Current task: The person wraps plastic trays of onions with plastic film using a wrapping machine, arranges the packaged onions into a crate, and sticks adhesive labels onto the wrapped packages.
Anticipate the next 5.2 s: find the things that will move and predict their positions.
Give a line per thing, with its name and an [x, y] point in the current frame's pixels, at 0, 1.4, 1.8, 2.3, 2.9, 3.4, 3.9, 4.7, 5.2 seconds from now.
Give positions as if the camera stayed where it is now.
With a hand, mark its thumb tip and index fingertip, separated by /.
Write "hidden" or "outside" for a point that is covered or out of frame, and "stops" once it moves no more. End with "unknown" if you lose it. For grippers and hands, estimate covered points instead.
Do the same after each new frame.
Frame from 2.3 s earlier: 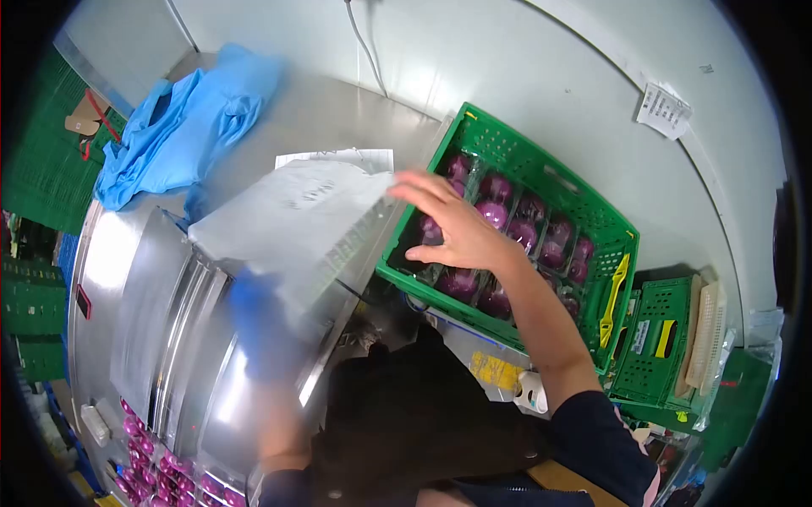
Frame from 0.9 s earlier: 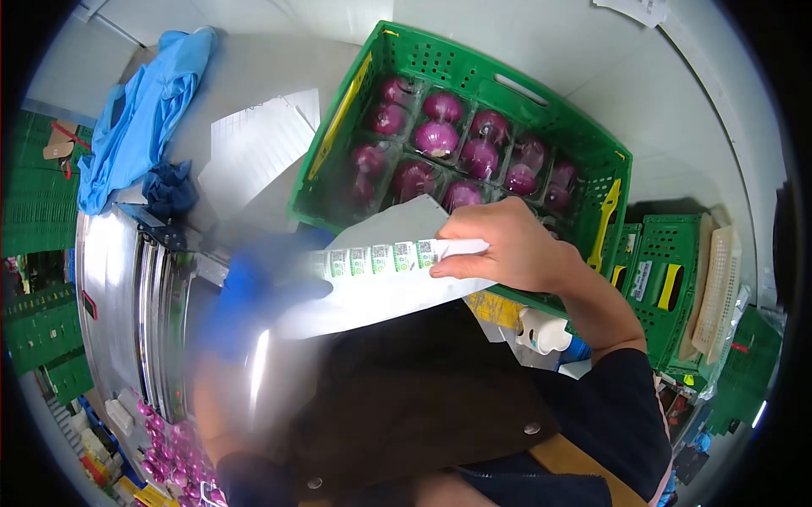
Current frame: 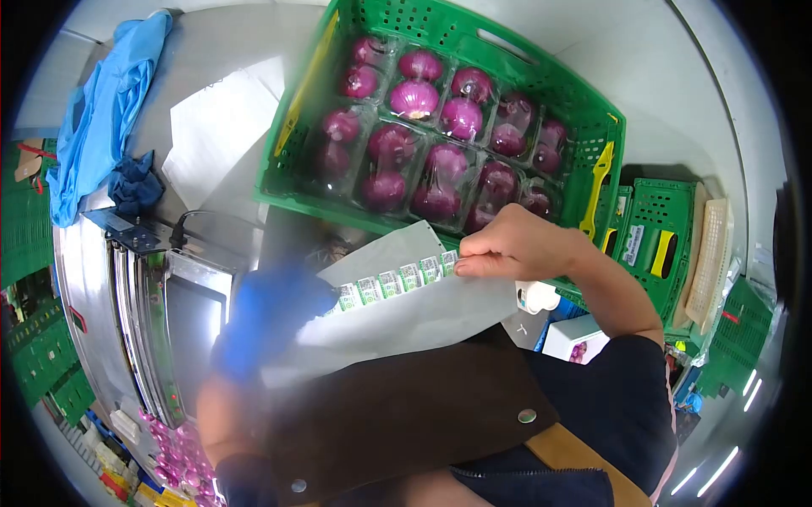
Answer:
white label backing sheet: [393, 311] [442, 279] [438, 272] [407, 278] [366, 281] [357, 285] [341, 297] [356, 325] [403, 312]
left hand: [331, 302]/[321, 299] [357, 277]/[352, 281] [351, 287]/[348, 287] [313, 325]/[306, 315] [290, 356]/[280, 344] [277, 358]/[269, 349] [239, 357]/[234, 352] [301, 332]/[281, 293] [329, 322]/[329, 327]
right hand: [466, 275]/[478, 267] [565, 124]/[570, 120] [537, 104]/[538, 100] [488, 78]/[479, 64] [424, 46]/[409, 32] [391, 32]/[372, 23] [459, 98]/[463, 68] [380, 301]/[378, 281] [427, 311]/[429, 297]

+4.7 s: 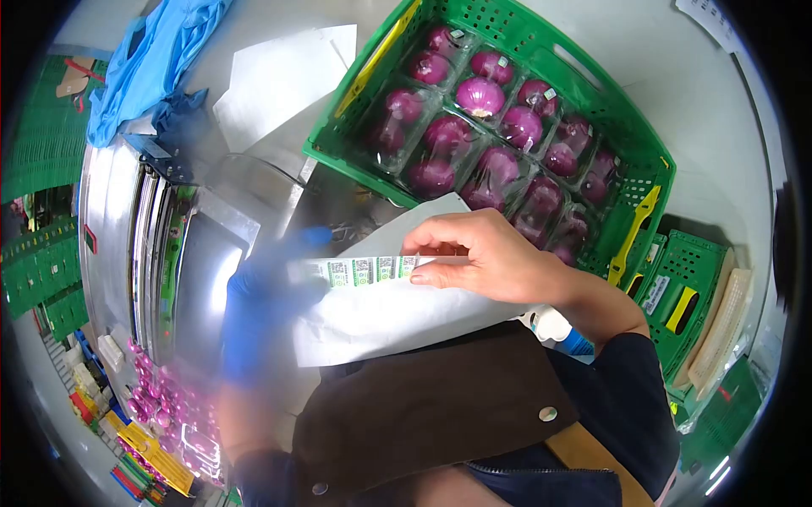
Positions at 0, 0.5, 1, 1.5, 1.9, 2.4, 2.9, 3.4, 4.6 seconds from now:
white label backing sheet: [387, 298] [435, 297] [454, 308] [453, 300] [455, 300] [474, 303] [479, 290] [469, 282] [427, 275]
left hand: [328, 291]/[317, 247] [358, 289]/[357, 294] [382, 294]/[366, 286] [363, 286]/[358, 277] [368, 274]/[366, 270] [405, 288]/[393, 257] [387, 297]/[388, 286] [388, 305]/[378, 287] [346, 323]/[333, 297]
right hand: [418, 278]/[419, 259] [460, 301]/[462, 290] [441, 298]/[429, 274] [455, 279]/[443, 250] [415, 259]/[427, 247] [453, 237]/[476, 230] [589, 228]/[598, 225] [560, 186]/[568, 167] [413, 96]/[398, 89]

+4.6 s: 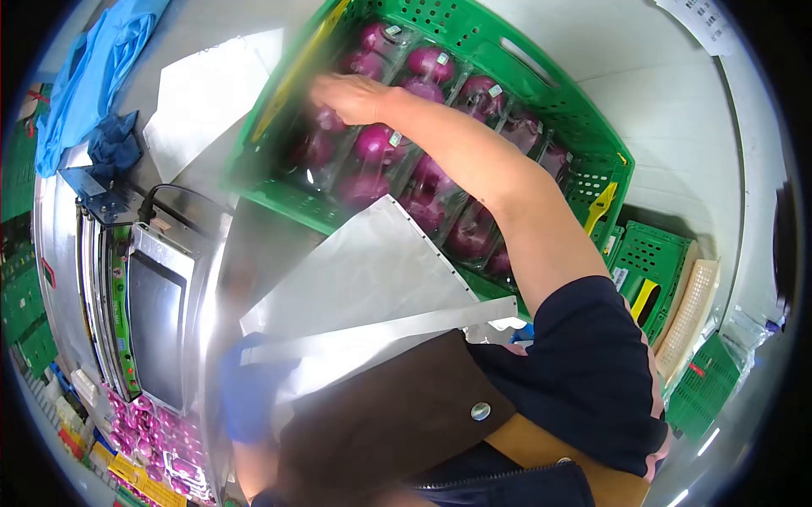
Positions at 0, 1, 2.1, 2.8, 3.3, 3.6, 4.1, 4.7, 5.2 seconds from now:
white label backing sheet: [362, 304] [335, 383] hidden hidden hidden hidden hidden hidden hidden
clear tray with one red onion: hidden hidden [193, 455] [195, 454] [176, 475] [122, 422] [67, 323] [60, 341] [60, 342]
clear plastic wrapping film: hidden hidden [118, 305] [118, 305] [118, 305] [118, 305] [118, 305] [116, 316] [100, 295]
left hand: [285, 361]/[269, 336] [283, 409]/[275, 385] [220, 399]/[220, 393] [210, 462]/[210, 461] [193, 486]/[192, 485] [135, 448]/[136, 445] [82, 349]/[85, 348] [118, 406]/[112, 399] [68, 342]/[67, 335]
right hand: [340, 105]/[324, 99] [357, 378]/[353, 370] [255, 427]/[252, 420] [208, 429]/[205, 426] [176, 447]/[170, 442] [98, 435]/[88, 405] [62, 320]/[64, 296] [74, 326]/[77, 324] [44, 302]/[57, 284]

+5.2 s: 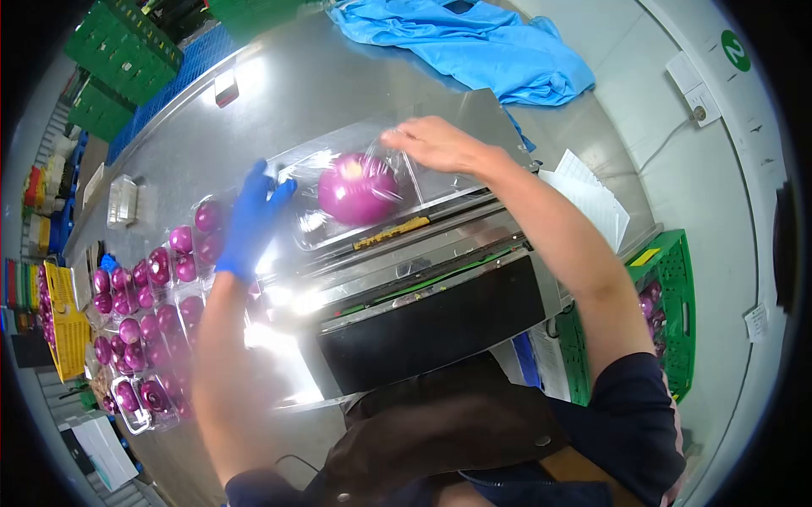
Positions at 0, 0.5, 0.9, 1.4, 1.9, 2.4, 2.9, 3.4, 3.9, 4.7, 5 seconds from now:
clear tray with one red onion: [357, 191] [408, 337] [420, 384] [430, 412] [487, 433] [656, 302] [653, 278] hidden hidden hidden [654, 275]
clear tray with one red onion: [127, 399] [127, 399] [127, 399] [127, 399] [127, 399] [127, 399] [127, 399] [127, 399] [129, 401] [121, 365] [282, 239]
clear plastic wrapping film: [355, 203] [403, 307] [456, 359] hidden hidden hidden hidden hidden hidden hidden hidden
left hand: [284, 186]/[272, 172] [336, 336]/[334, 332] [311, 374]/[315, 379] [384, 389]/[394, 387] [495, 383]/[503, 380] [563, 337]/[564, 340] [491, 335]/[501, 332] [170, 402]/[163, 393] [145, 419]/[150, 421] [141, 411]/[139, 402] [231, 275]/[242, 268]
right hand: [382, 129]/[393, 143] [456, 298]/[463, 290] [501, 314]/[518, 326] [429, 378]/[426, 384] [540, 381]/[526, 347] [675, 312]/[661, 302] [663, 275]/[656, 271] [659, 268]/[663, 270] [648, 260]/[649, 254] [199, 309]/[210, 274] [292, 231]/[328, 191]

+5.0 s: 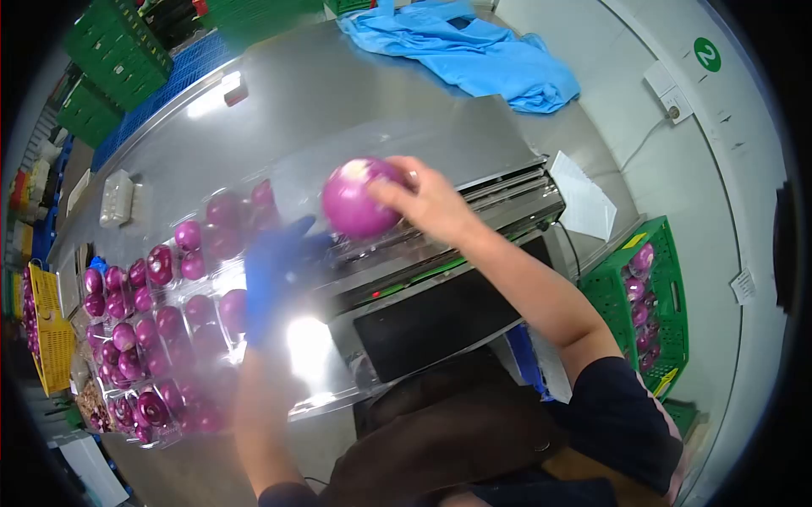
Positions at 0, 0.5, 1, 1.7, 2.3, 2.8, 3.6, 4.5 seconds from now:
clear tray with one red onion: [357, 200] [416, 165] [416, 165] [430, 180] [456, 304] [450, 382] [551, 346] [659, 278]
clear plastic wrapping film: hidden [463, 229] [440, 234] [398, 199] [434, 279] [430, 234] stops
left hand: [293, 239]/[303, 234] [336, 240]/[330, 211] [313, 275]/[321, 261] [357, 188]/[353, 198] [378, 312]/[377, 316] [411, 392]/[409, 393] [589, 329]/[574, 297] [609, 313]/[610, 302]
right hand: [374, 188]/[388, 166] [495, 187]/[483, 157] [523, 198]/[516, 196] [449, 132]/[452, 159] [499, 262]/[506, 273] [469, 358]/[466, 352] [584, 338]/[540, 337] [667, 273]/[672, 288]

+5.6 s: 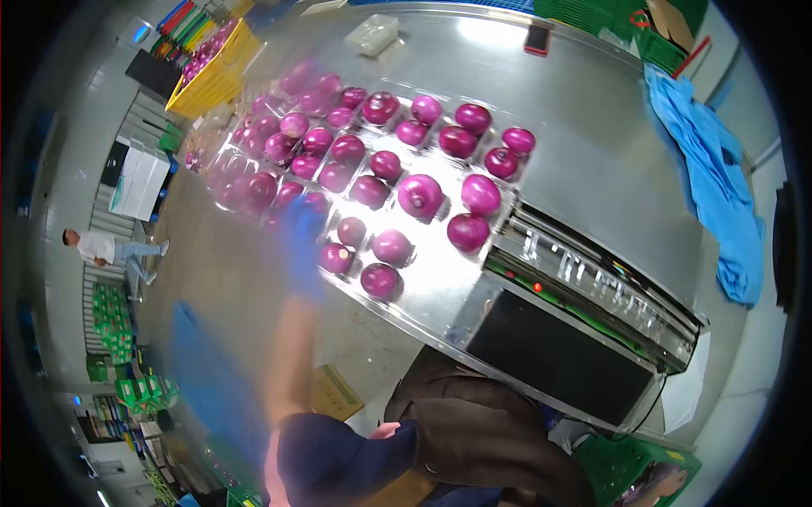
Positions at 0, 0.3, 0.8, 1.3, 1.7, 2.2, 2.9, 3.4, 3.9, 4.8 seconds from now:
clear tray with one dark red onion: [260, 190] [260, 190] [253, 186] [421, 172] [643, 230] [644, 231] [644, 231] [644, 234] [576, 360] [494, 419]
clear plastic wrapping film: [590, 281] [590, 281] [590, 281] [590, 281] [590, 281] [591, 295] [599, 297] [603, 226] [575, 322] [624, 307]
left hand: [309, 213]/[307, 200] [255, 225]/[252, 228] [229, 215]/[232, 215] [336, 194]/[344, 189] [598, 203]/[597, 204] [555, 230]/[591, 239] [523, 255]/[537, 249] [599, 177]/[591, 153] [537, 312]/[527, 315] [482, 386]/[479, 382]
right hand: [684, 465]/[690, 467] [710, 423]/[714, 417] [700, 308]/[699, 292] [498, 204]/[514, 188] [670, 240]/[669, 248] [664, 331]/[662, 316] [690, 347]/[686, 340] [682, 218]/[673, 226] [625, 358]/[621, 356] [529, 402]/[524, 400]

